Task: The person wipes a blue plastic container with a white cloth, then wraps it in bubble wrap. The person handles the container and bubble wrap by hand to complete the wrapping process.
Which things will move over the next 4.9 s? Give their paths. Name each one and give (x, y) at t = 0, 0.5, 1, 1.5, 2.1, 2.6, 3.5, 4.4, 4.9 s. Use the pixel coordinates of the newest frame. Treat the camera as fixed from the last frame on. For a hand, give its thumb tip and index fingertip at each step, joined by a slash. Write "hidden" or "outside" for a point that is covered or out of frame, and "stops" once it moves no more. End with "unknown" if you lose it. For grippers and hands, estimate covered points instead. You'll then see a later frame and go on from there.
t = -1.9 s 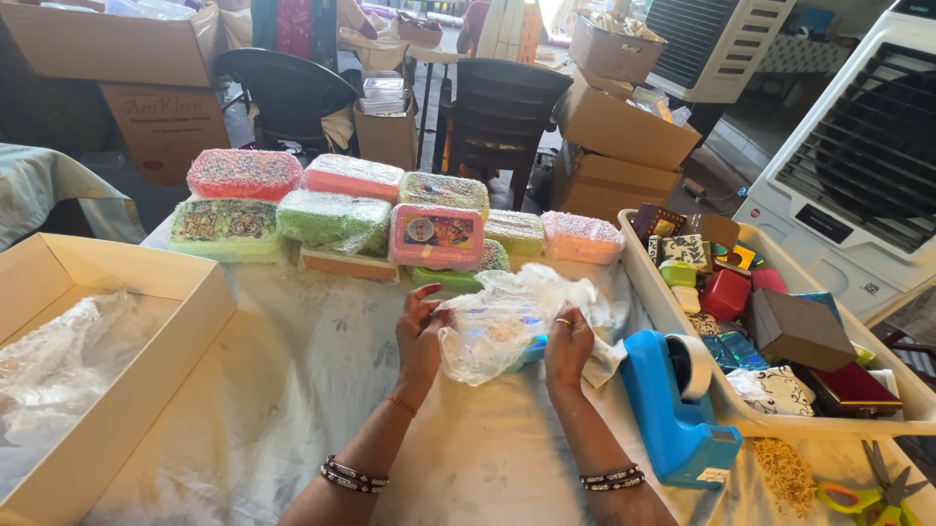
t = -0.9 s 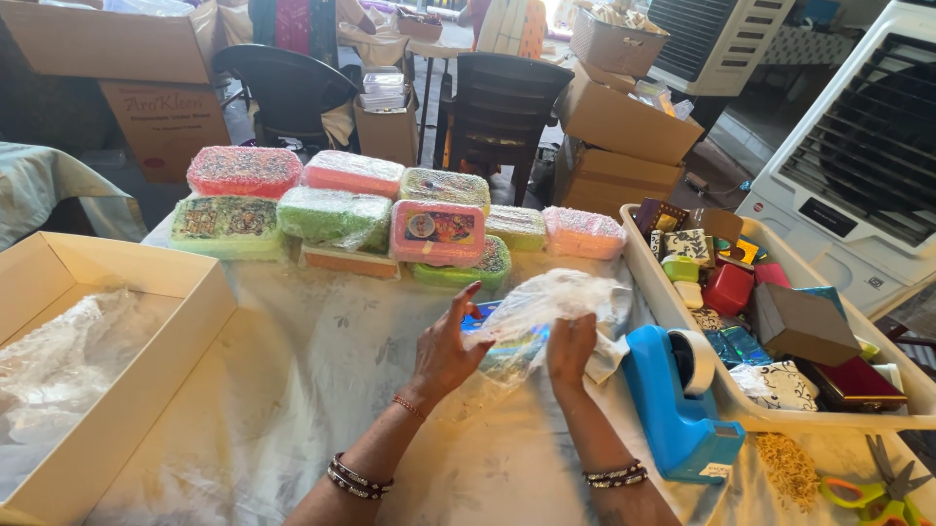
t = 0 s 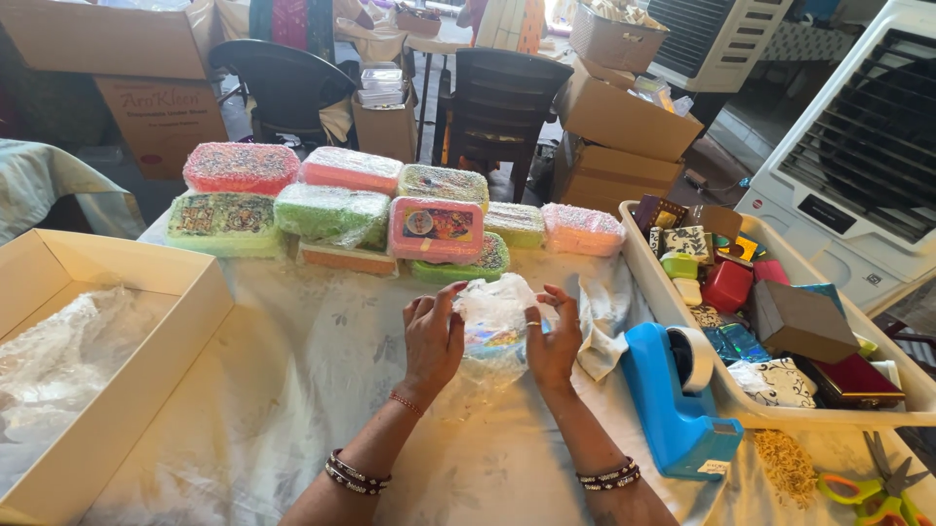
clear bubble wrap sheet: (493, 319) (488, 319) (489, 318) (487, 314) (497, 317) (510, 329) (516, 335) (502, 333) (497, 312)
left hand: (456, 314)/(463, 283) (475, 311)/(459, 301) (474, 313)/(471, 305) (485, 322)/(477, 303) (482, 332)/(484, 325) (461, 311)/(459, 306) (467, 317)/(434, 277) (446, 309)/(456, 300) (490, 338)/(484, 313)
right hand: (530, 309)/(547, 290) (512, 314)/(528, 307) (516, 310)/(520, 303) (506, 322)/(503, 302) (527, 315)/(517, 298) (549, 300)/(555, 294) (586, 302)/(591, 302) (571, 301)/(581, 298) (548, 301)/(556, 291)

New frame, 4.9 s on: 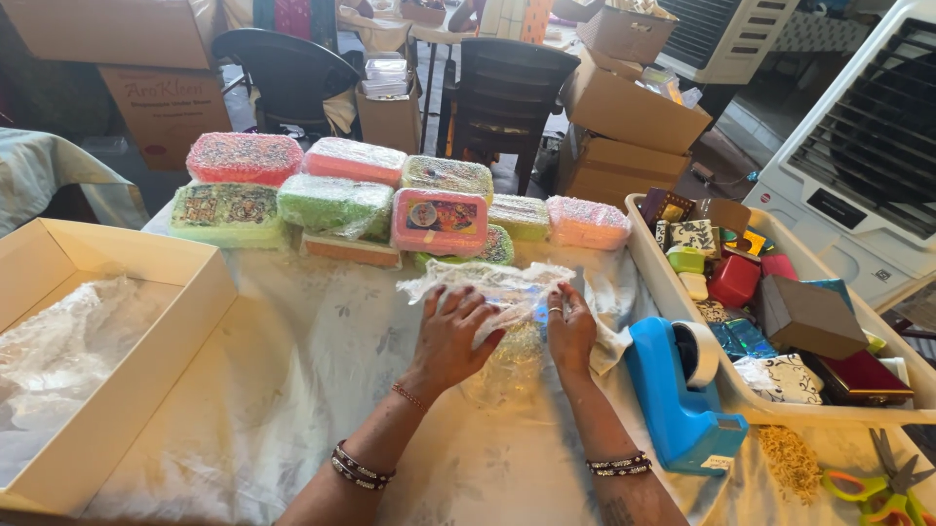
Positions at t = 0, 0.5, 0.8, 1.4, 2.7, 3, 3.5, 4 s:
clear bubble wrap sheet: (502, 304) (480, 293) (475, 295) (464, 290) (467, 298) (454, 295) (420, 313) (444, 314)
left hand: (495, 330)/(489, 305) (464, 303)/(459, 296) (465, 301)/(461, 294) (469, 305)/(466, 300) (493, 339)/(487, 330) (484, 330)/(479, 324) (465, 307)/(445, 283) (456, 302)/(435, 282)
right hand: (553, 294)/(561, 284) (516, 306)/(521, 289) (502, 316)/(517, 295) (474, 335)/(478, 324) (583, 288)/(569, 289) (507, 308)/(519, 294) (501, 330)/(493, 314) (518, 309)/(524, 295)

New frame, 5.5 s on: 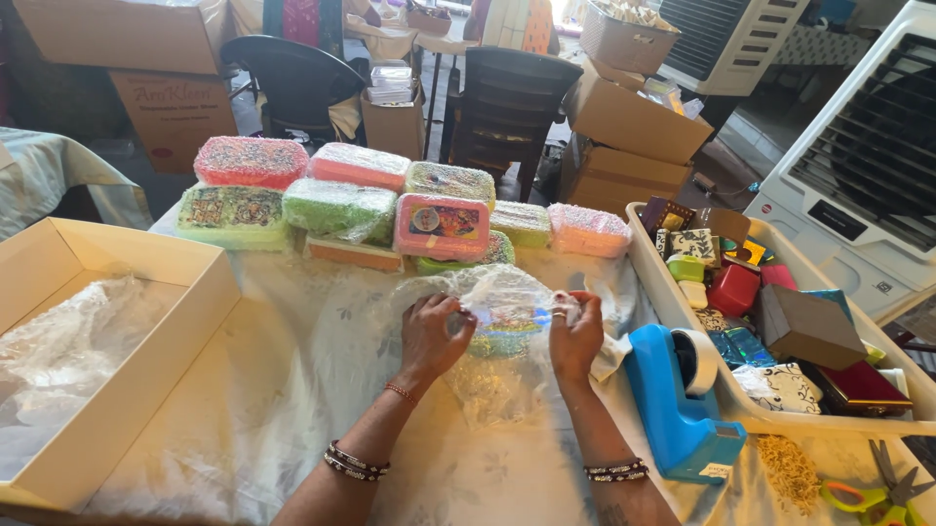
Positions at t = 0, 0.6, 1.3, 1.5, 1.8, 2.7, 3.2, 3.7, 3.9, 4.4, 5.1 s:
clear bubble wrap sheet: (490, 324) (461, 322) (444, 317) (446, 318) (453, 315) (460, 324) (477, 304) (460, 314) (450, 320) (437, 327) (411, 339)
blue plastic container with cartoon lid: (507, 320) (507, 320) (507, 310) (510, 303) (539, 303) (555, 312) (555, 312) (555, 312) (555, 312) (556, 312) (567, 317)
left hand: (472, 319)/(463, 313) (481, 331)/(484, 313) (450, 316)/(430, 293) (452, 318)/(430, 296) (454, 318)/(445, 290) (494, 397)/(492, 339) (428, 337)/(447, 317) (484, 337)/(481, 339) (484, 359)/(479, 332) (482, 343)/(468, 323) (472, 380)/(485, 346)
right hand: (559, 299)/(571, 297) (499, 326)/(498, 314) (530, 302)/(546, 283) (526, 303)/(542, 278) (586, 295)/(592, 288) (495, 324)/(499, 304) (568, 303)/(571, 302) (548, 311)/(552, 314) (568, 306)/(576, 299) (590, 303)/(617, 295) (458, 371)/(456, 341)

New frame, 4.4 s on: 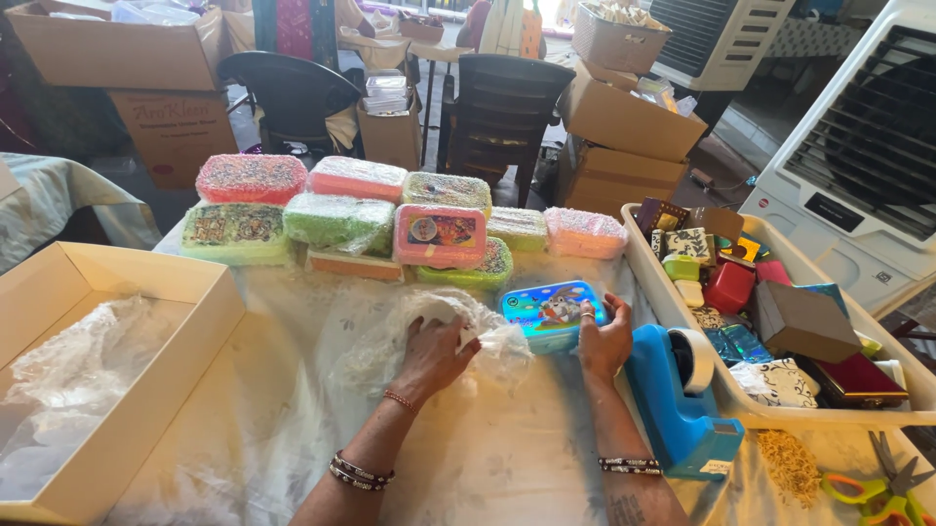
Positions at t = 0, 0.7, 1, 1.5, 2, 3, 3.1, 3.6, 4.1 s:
clear bubble wrap sheet: (436, 333) (410, 347) (454, 341) (464, 336) (453, 342) (423, 340) (423, 337) (446, 337) (472, 337)
blue plastic container with cartoon lid: (553, 314) (562, 319) (562, 319) (562, 319) (553, 311) (518, 317) (533, 301) (560, 294) (591, 295)
left hand: (480, 348)/(466, 329) (472, 385)/(484, 351) (454, 346)/(458, 336) (493, 367)/(490, 343) (491, 376)/(482, 334) (479, 339)/(458, 324) (480, 341)/(460, 323) (499, 388)/(498, 370) (506, 360)/(502, 353)
right hand: (586, 304)/(611, 296) (457, 375)/(454, 346) (521, 324)/(523, 308) (573, 301)/(577, 293) (583, 300)/(604, 288) (563, 302)/(565, 275) (560, 301)/(580, 272) (587, 296)/(616, 276) (628, 294)/(655, 290)

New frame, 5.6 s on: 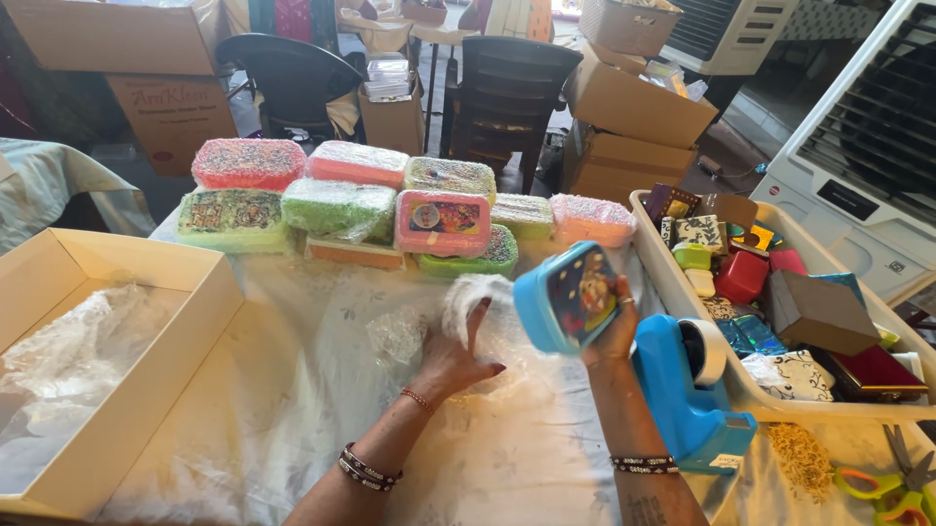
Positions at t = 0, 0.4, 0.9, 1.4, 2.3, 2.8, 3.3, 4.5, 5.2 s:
clear bubble wrap sheet: (461, 324) (469, 328) (467, 329) (464, 331) (468, 331) (449, 331) (436, 317) (437, 328) (456, 346)
blue plastic container with cartoon lid: (566, 298) (567, 292) (585, 286) (627, 273) (661, 275) (620, 275) (446, 371) (564, 300) (556, 293)
left hand: (502, 370)/(483, 303) (502, 359)/(488, 320) (507, 382)/(502, 322) (508, 384)/(494, 310) (508, 385)/(483, 326) (504, 385)/(493, 326) (497, 383)/(492, 327) (510, 379)/(492, 319) (494, 343)/(484, 319)
right hand: (628, 282)/(609, 273) (624, 290)/(604, 282) (640, 296)/(624, 287) (690, 292)/(694, 282) (717, 295)/(738, 283) (663, 310)/(696, 289) (473, 432)/(486, 405) (644, 293)/(650, 273) (574, 292)/(592, 274)

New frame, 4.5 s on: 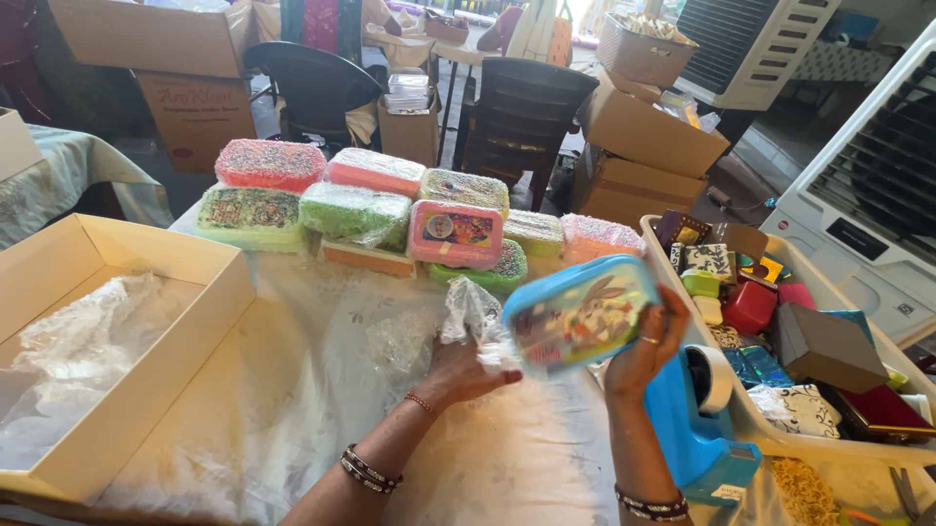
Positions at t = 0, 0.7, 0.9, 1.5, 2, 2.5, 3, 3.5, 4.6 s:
clear bubble wrap sheet: (453, 330) (471, 350) (479, 363) (476, 383) (476, 383) (476, 383) (490, 380) (521, 369) (479, 346)
blue plastic container with cartoon lid: (581, 313) (574, 305) (529, 306) (498, 344) (509, 348) (507, 338) (510, 335) (505, 332) (512, 325)
left hand: (520, 387)/(505, 326) (506, 350)/(498, 326) (475, 308)/(476, 301) (463, 316)/(453, 297) (514, 370)/(496, 320) (499, 375)/(490, 327) (499, 371)/(490, 325) (530, 391)/(510, 363) (521, 371)/(517, 326)
right hand: (663, 311)/(669, 291) (592, 305)/(611, 289) (522, 325)/(530, 304) (506, 341)/(509, 319) (541, 337)/(538, 324) (546, 354)/(539, 324) (560, 340)/(556, 324) (600, 319)/(601, 311) (518, 346)/(524, 320)

